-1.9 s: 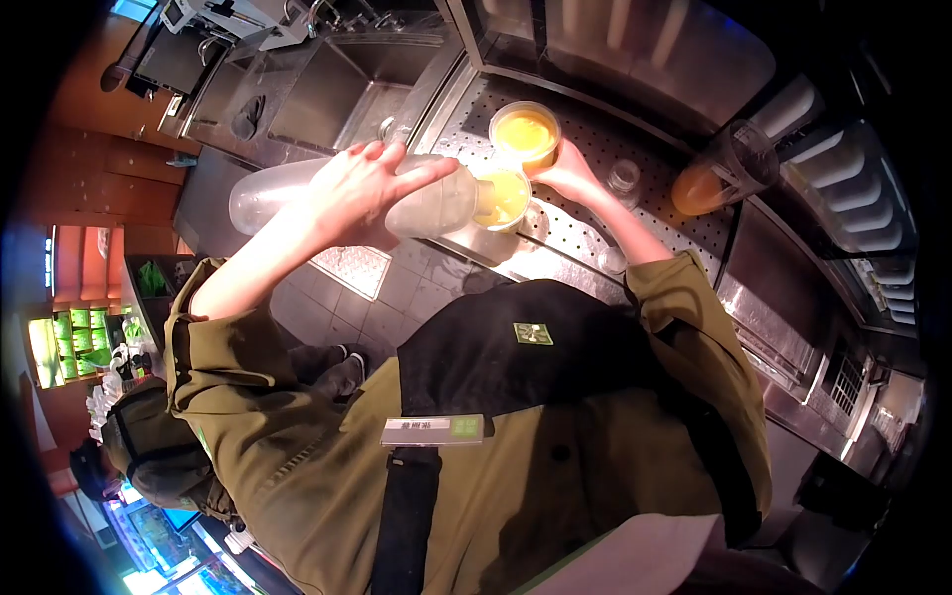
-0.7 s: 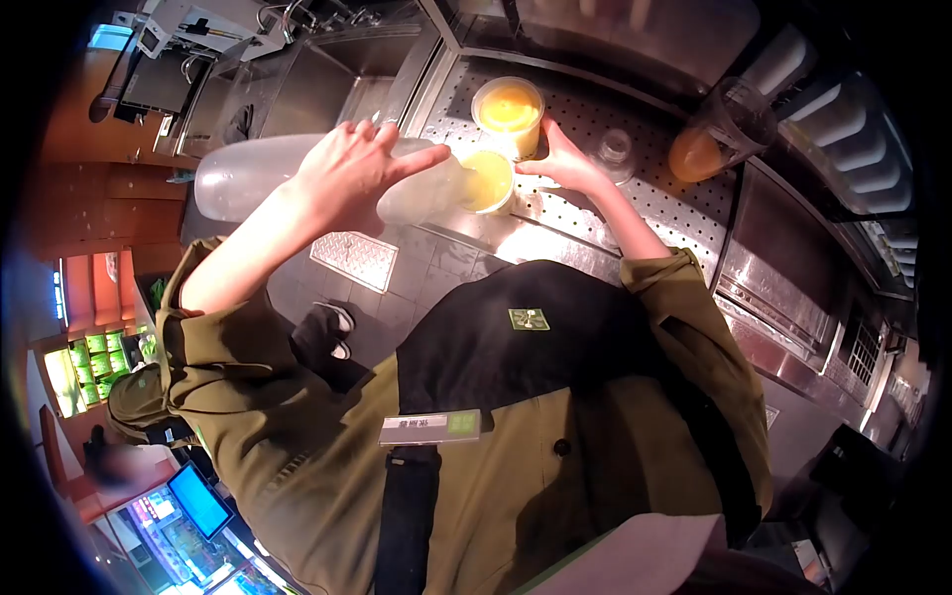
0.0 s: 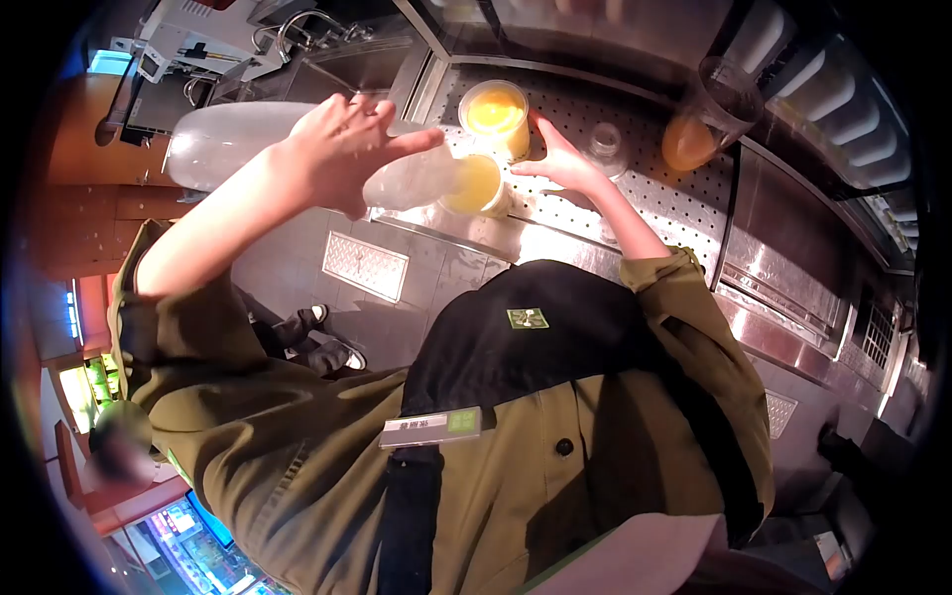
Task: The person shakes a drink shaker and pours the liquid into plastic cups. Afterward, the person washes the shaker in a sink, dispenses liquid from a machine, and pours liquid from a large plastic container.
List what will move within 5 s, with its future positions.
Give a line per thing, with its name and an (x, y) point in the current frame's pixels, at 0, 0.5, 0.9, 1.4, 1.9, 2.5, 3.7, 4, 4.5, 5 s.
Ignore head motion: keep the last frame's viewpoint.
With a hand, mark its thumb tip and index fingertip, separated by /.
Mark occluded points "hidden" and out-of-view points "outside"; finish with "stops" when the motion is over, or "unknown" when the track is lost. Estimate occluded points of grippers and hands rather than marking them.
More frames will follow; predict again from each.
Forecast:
translucent shaker body: (253, 141) (273, 193) (375, 195) (371, 207) (399, 111) (396, 105) (396, 105) hidden hidden hidden
clear domed shaker lid: (412, 170) (406, 172) (432, 164) (414, 138) (364, 70) (369, 63) (369, 63) hidden hidden hidden
plastic cup of yellow drink: (474, 184) (474, 184) (474, 184) (474, 184) (474, 184) (474, 184) (278, 381) (235, 454) (221, 471) (218, 484)
plastic cup of yellow drink with orange slices: (495, 118) (495, 118) (495, 118) (488, 118) (481, 118) (491, 115) (266, 363) (219, 424) (204, 447) (208, 460)
left hand: (346, 203)/(439, 133) (350, 215)/(412, 124) (403, 233)/(386, 124) (409, 212)/(364, 105) (418, 94)/(328, 85) (427, 181)/(340, 156) (287, 378)/(233, 397) (239, 445)/(212, 466) (222, 462)/(216, 487) (218, 475)/(218, 497)
right hand: (511, 174)/(528, 112) (545, 143)/(553, 127) (453, 166)/(464, 137) (432, 132)/(443, 110) (504, 148)/(472, 68) (503, 130)/(465, 63) (280, 347)/(218, 295) (226, 412)/(188, 393) (208, 447)/(192, 442) (212, 460)/(200, 460)

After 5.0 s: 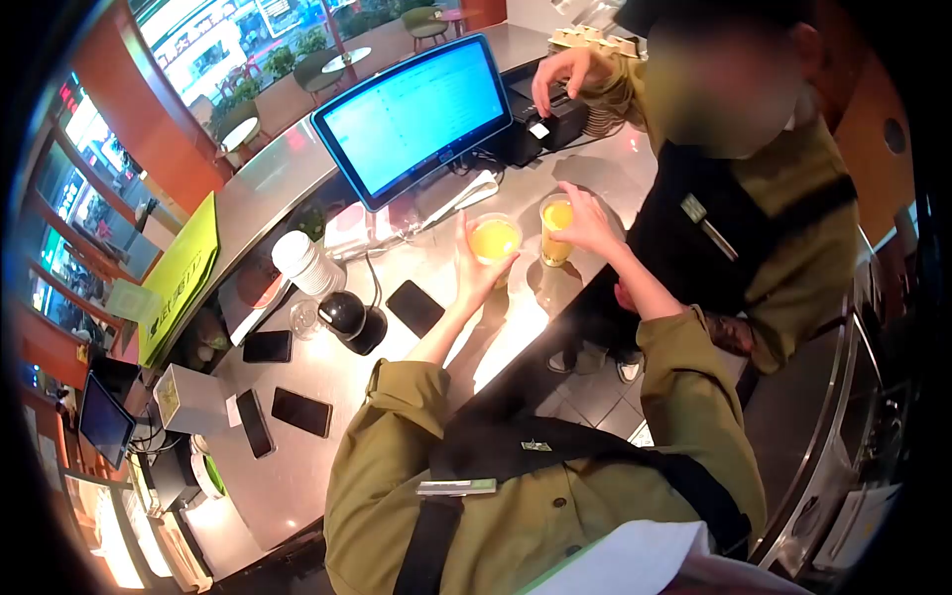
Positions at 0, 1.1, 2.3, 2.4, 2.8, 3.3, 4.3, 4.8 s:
left hand: (517, 257)/(458, 211) (674, 475)/(696, 456) unknown
right hand: (554, 234)/(563, 183) (630, 454)/(644, 441) unknown

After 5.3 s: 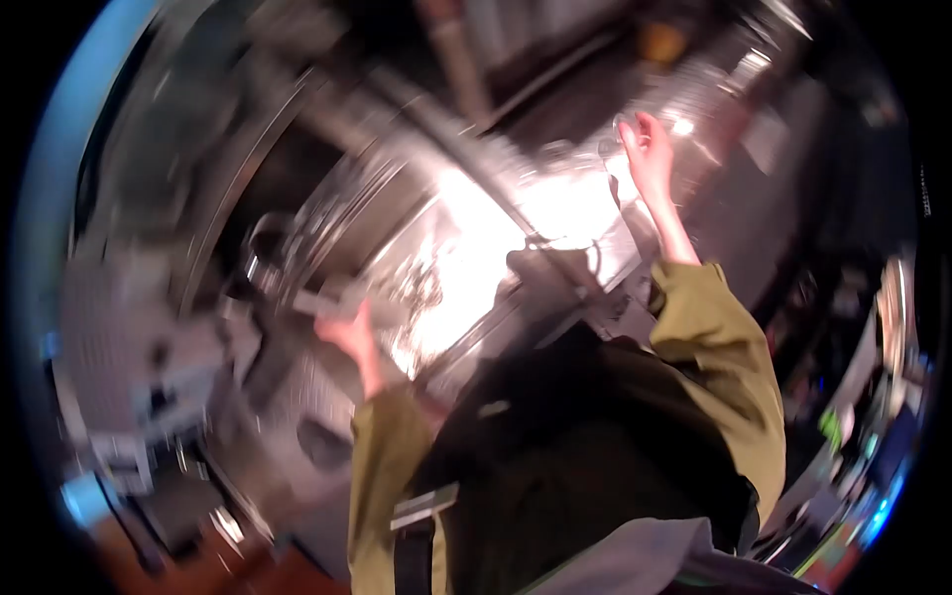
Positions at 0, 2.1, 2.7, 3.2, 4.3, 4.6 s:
translucent shaker body: (351, 308) (672, 248) (849, 195) (843, 104) (787, 70) (785, 59)
small clear shaker cap: (625, 131) (799, 257) hidden hidden hidden hidden
left hand: (367, 299)/(320, 313) (657, 228)/(668, 208) (865, 175)/(851, 149) (849, 100)/(826, 71) (790, 77)/(763, 72) (773, 48)/(757, 47)
right hand: (624, 126)/(638, 112) (776, 245)/(795, 235) (851, 205)/(842, 201) (850, 119)/(841, 106) outside outside

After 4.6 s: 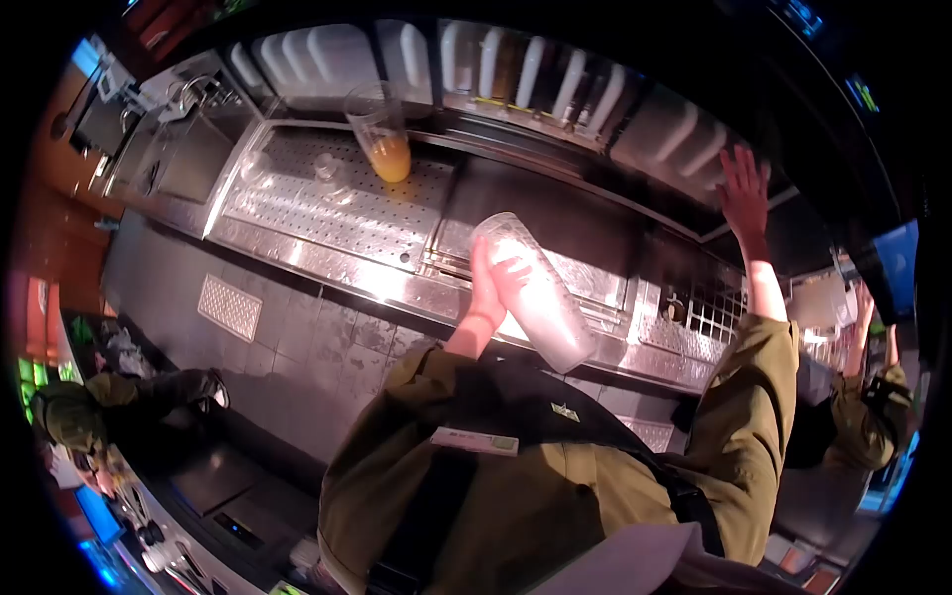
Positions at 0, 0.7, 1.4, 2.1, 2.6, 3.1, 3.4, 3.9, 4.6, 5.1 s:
translucent shaker body: (533, 292) (650, 332) (703, 314) (771, 255) (772, 253) (773, 250) (770, 247) (773, 254) (763, 252) (747, 261)
left hand: (475, 238)/(507, 245) (673, 312)/(687, 325) (733, 303)/(730, 301) (809, 276)/(805, 219) (813, 274)/(811, 225) (814, 269)/(810, 219) (810, 265)/(805, 220) (813, 275)/(809, 229) (801, 276)/(796, 218) (778, 284)/(772, 229)
right hand: (720, 184)/(724, 149) (734, 346)/(724, 336) (868, 301)/(876, 286) (888, 335)/(895, 330) (902, 304)/(913, 307) (719, 366)/(737, 356) stops

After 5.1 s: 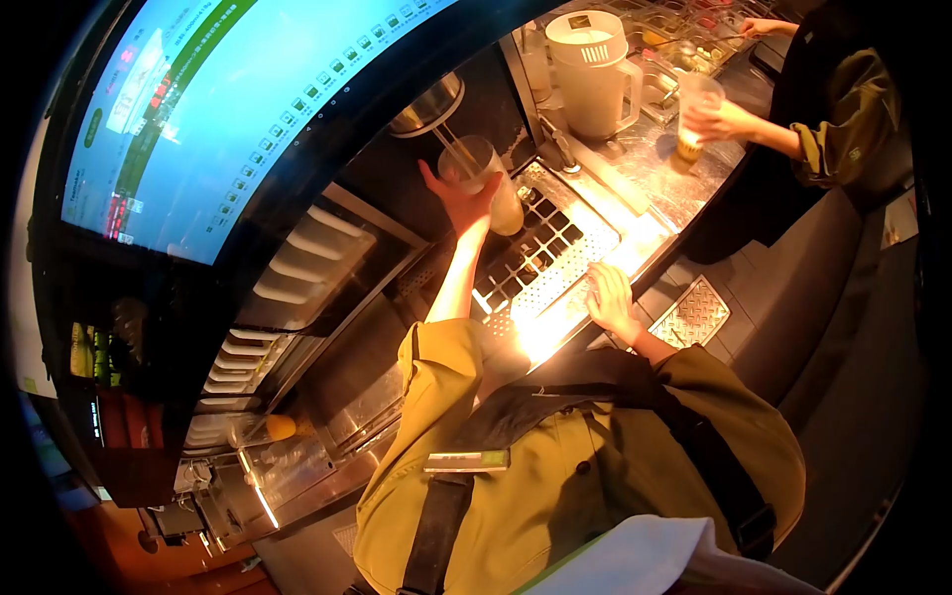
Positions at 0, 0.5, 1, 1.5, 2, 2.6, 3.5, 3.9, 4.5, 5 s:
large clear rectangular container with white handle: hidden hidden (233, 376) (223, 390) (222, 403) (285, 539) (206, 514) (199, 510) (223, 552) outside
narrow clear measuring cup: hidden hidden hidden hidden hidden hidden (164, 492) (174, 494) (191, 498) (273, 565)
left hand: (500, 177)/(421, 162) (507, 178)/(427, 170) (431, 325)/(435, 336) (361, 525)/(361, 525) (333, 533)/(332, 531) (382, 593)/(386, 590) (185, 522)/(184, 518) (174, 446)/(173, 442) (198, 488)/(193, 480) (260, 546)/(264, 534)
right hand: (595, 291)/(593, 270) (593, 291)/(592, 269) (512, 306)/(510, 280) (227, 388)/(233, 369) (208, 392)/(225, 387) (314, 578)/(319, 579) (225, 535)/(233, 535) (222, 540)/(227, 538) (254, 578)/(259, 578) outside

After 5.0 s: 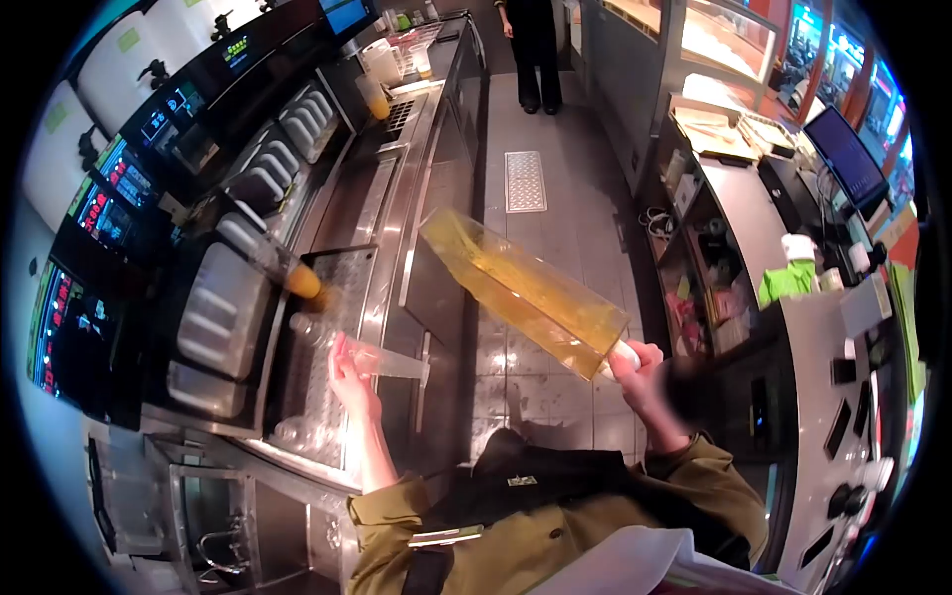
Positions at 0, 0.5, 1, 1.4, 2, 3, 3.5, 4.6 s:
large clear rectangular container with white handle: (524, 295) (515, 98) (481, 38) (447, 31) (424, 32) (423, 28) (425, 24) (429, 14)
narrow clear measuring cup: (381, 360) (433, 124) (425, 71) (403, 64) (403, 46) (405, 57) stops
left hand: (339, 352)/(337, 336) (421, 118)/(415, 117) (419, 73)/(405, 75) (386, 73)/(374, 80) (395, 55)/(379, 61) (401, 58)/(387, 60) (407, 58)/(394, 59) (412, 54)/(400, 55)
right hand: (606, 358)/(611, 362) (576, 137)/(580, 143) (525, 51)/(532, 55) (487, 26)/(492, 28) (456, 14)/(456, 13) (447, 4)/outside (450, 3)/outside outside

